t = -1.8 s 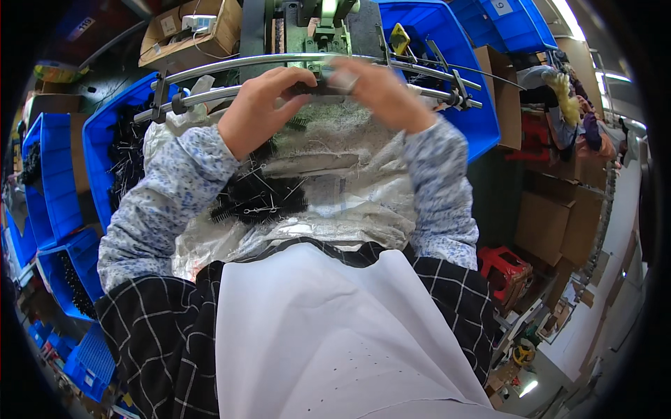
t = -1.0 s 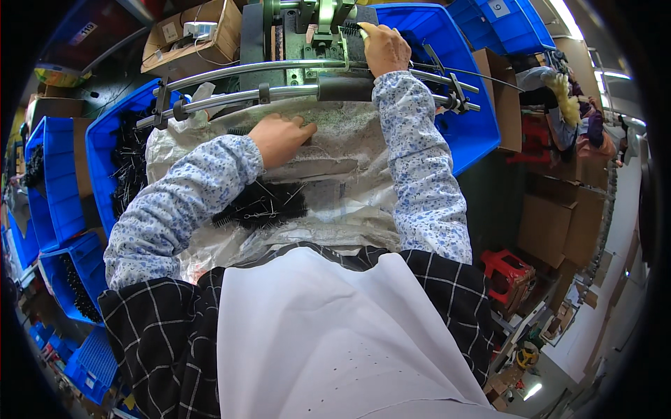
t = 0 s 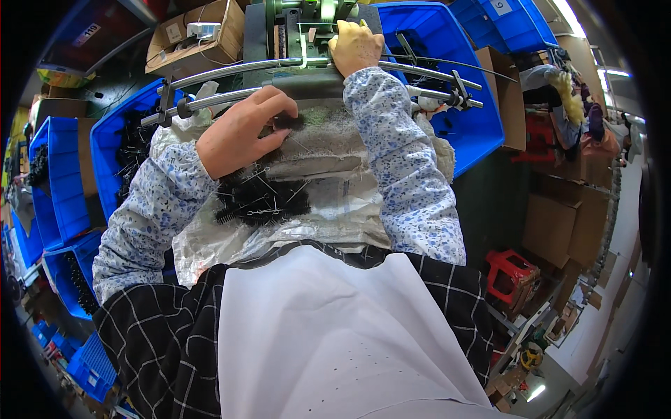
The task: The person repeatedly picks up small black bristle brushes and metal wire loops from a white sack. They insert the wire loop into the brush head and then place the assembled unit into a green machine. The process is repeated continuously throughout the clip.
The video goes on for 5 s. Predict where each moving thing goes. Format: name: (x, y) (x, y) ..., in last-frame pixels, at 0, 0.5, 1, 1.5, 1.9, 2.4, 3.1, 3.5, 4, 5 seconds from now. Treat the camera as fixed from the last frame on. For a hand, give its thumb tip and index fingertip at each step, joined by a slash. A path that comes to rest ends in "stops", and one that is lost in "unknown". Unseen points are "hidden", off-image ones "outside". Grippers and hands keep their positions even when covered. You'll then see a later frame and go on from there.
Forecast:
black bristle brush with wire stem: (326, 28) (362, 26) hidden hidden hidden hidden hidden hidden hidden hidden
black bristle brush with wire stem: (288, 123) (291, 100) (300, 81) (353, 27) (354, 30) (356, 25) (342, 28) (362, 28) hidden hidden
black bristle brush with wire stem: hidden hidden hidden (279, 135) (275, 138) (271, 122) (264, 111) (280, 100) (295, 78) (352, 24)
sliding machine carriage with black sleeve: (311, 86) (362, 86) (356, 86) (350, 85) (351, 86) (353, 86) (336, 86) (361, 84) (371, 87) (349, 85)
left hand: (282, 133)/(290, 114) (272, 109)/(284, 91) (294, 92)/(305, 73) (271, 140)/(281, 119) (269, 145)/(280, 125) (275, 133)/(279, 116) (259, 118)/(269, 102) (265, 107)/(276, 88) (283, 104)/(288, 76) (284, 149)/(293, 127)
right hand: (334, 38)/(341, 31) (387, 29)/(386, 25) (323, 83)/(321, 65) (367, 35)/(365, 25) (365, 34)/(364, 26) (372, 39)/(379, 25) (357, 40)/(364, 27) (396, 27)/(389, 24) (314, 86)/(315, 72) (368, 31)/(360, 21)

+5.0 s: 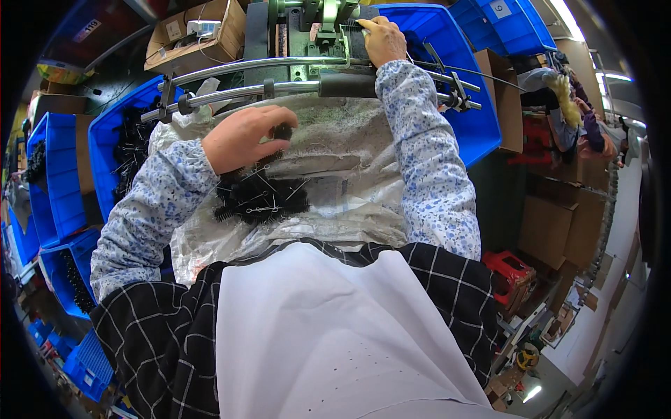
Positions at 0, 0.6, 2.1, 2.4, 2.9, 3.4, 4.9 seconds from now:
black bristle brush with wire stem: (281, 132) (275, 126) (304, 106) (289, 93) (351, 31) (348, 30) (352, 25)
black bristle brush with wire stem: hidden hidden hidden hidden (249, 130) (255, 125) (291, 125)
left hand: (284, 147)/(293, 125) (279, 140)/(284, 117) (293, 115)/(296, 99) (287, 112)/(286, 88) (236, 141)/(241, 122) (243, 131)/(246, 117) (281, 138)/(288, 116)
right hand: (367, 31)/(359, 21) (369, 39)/(377, 24) (421, 43)/(451, 27) (310, 100)/(306, 84) (365, 35)/(363, 28) (363, 33)/(358, 23) (374, 31)/(381, 20)

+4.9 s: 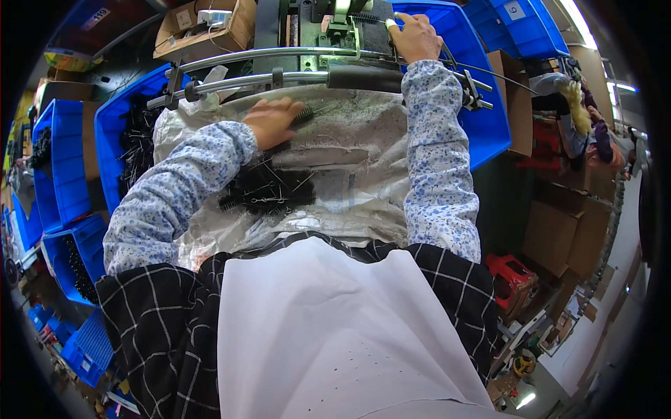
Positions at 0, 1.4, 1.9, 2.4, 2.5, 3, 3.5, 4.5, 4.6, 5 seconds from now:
black bristle brush with wire stem: (301, 116) (357, 23) (356, 18) (350, 20) (337, 20) (370, 22) hidden hidden hidden hidden
black bristle brush with wire stem: hidden hidden hidden (254, 126) (251, 120) (262, 101) (307, 90) (367, 23) stops
sliding machine carriage with black sleeve: (364, 79) (354, 77) (355, 77) (348, 77) (334, 76) (366, 79) (374, 80) (361, 80) stops
left hand: (290, 129)/(298, 107) (247, 178)/(219, 154) (284, 127)/(270, 121) (259, 141)/(262, 120) (258, 132)/(261, 111) (261, 109)/(267, 97) (294, 95)/(303, 80) (265, 200)/(247, 152) (270, 213)/(265, 161) (260, 184)/(267, 165)
right hand: (389, 25)/(395, 15) (373, 27)/(371, 19) (367, 25)/(367, 13) (369, 33)/(376, 19) (359, 32)/(365, 20) (380, 33)/(386, 22) (436, 29)/(437, 17) (385, 26)/(378, 17) (384, 27)/(379, 16) (375, 23)/(377, 14)

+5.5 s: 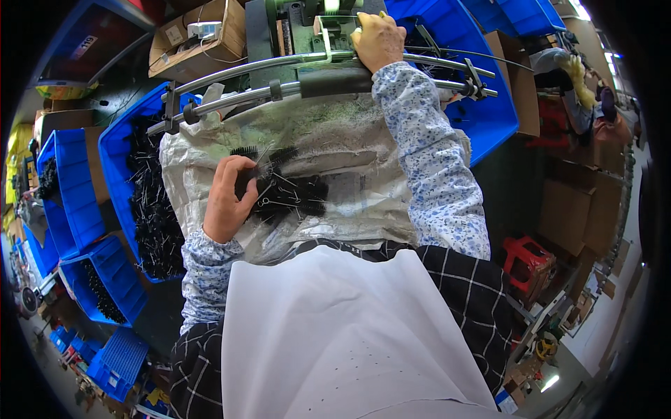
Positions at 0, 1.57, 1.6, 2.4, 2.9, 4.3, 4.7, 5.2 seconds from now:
black bristle brush with wire stem: (246, 178) (357, 20) (359, 20) (356, 16) (324, 20) hidden hidden hidden
black bristle brush with wire stem: hidden (241, 185) (241, 183) (229, 153) (231, 151) (356, 19) (355, 19) (331, 21)
black bristle brush with wire stem: hidden hidden hidden hidden hidden (250, 200) (238, 174) (239, 158)
sliding machine carriage with black sleeve: (335, 81) (359, 80) (361, 80) (359, 79) (326, 84) (361, 80) (362, 80) (332, 83)
left hand: (254, 183)/(251, 163) (242, 190)/(231, 166) (241, 190)/(232, 168) (230, 160)/(222, 143) (229, 159)/(221, 141) (249, 213)/(242, 191) (242, 182)/(237, 161) (240, 168)/(237, 145)
right hand: (355, 31)/(359, 15) (370, 23)/(370, 16) (369, 22)/(369, 15) (377, 29)/(382, 14) (355, 26)/(356, 18) (368, 18)/(369, 14) (364, 19)/(363, 11) (354, 27)/(356, 18)

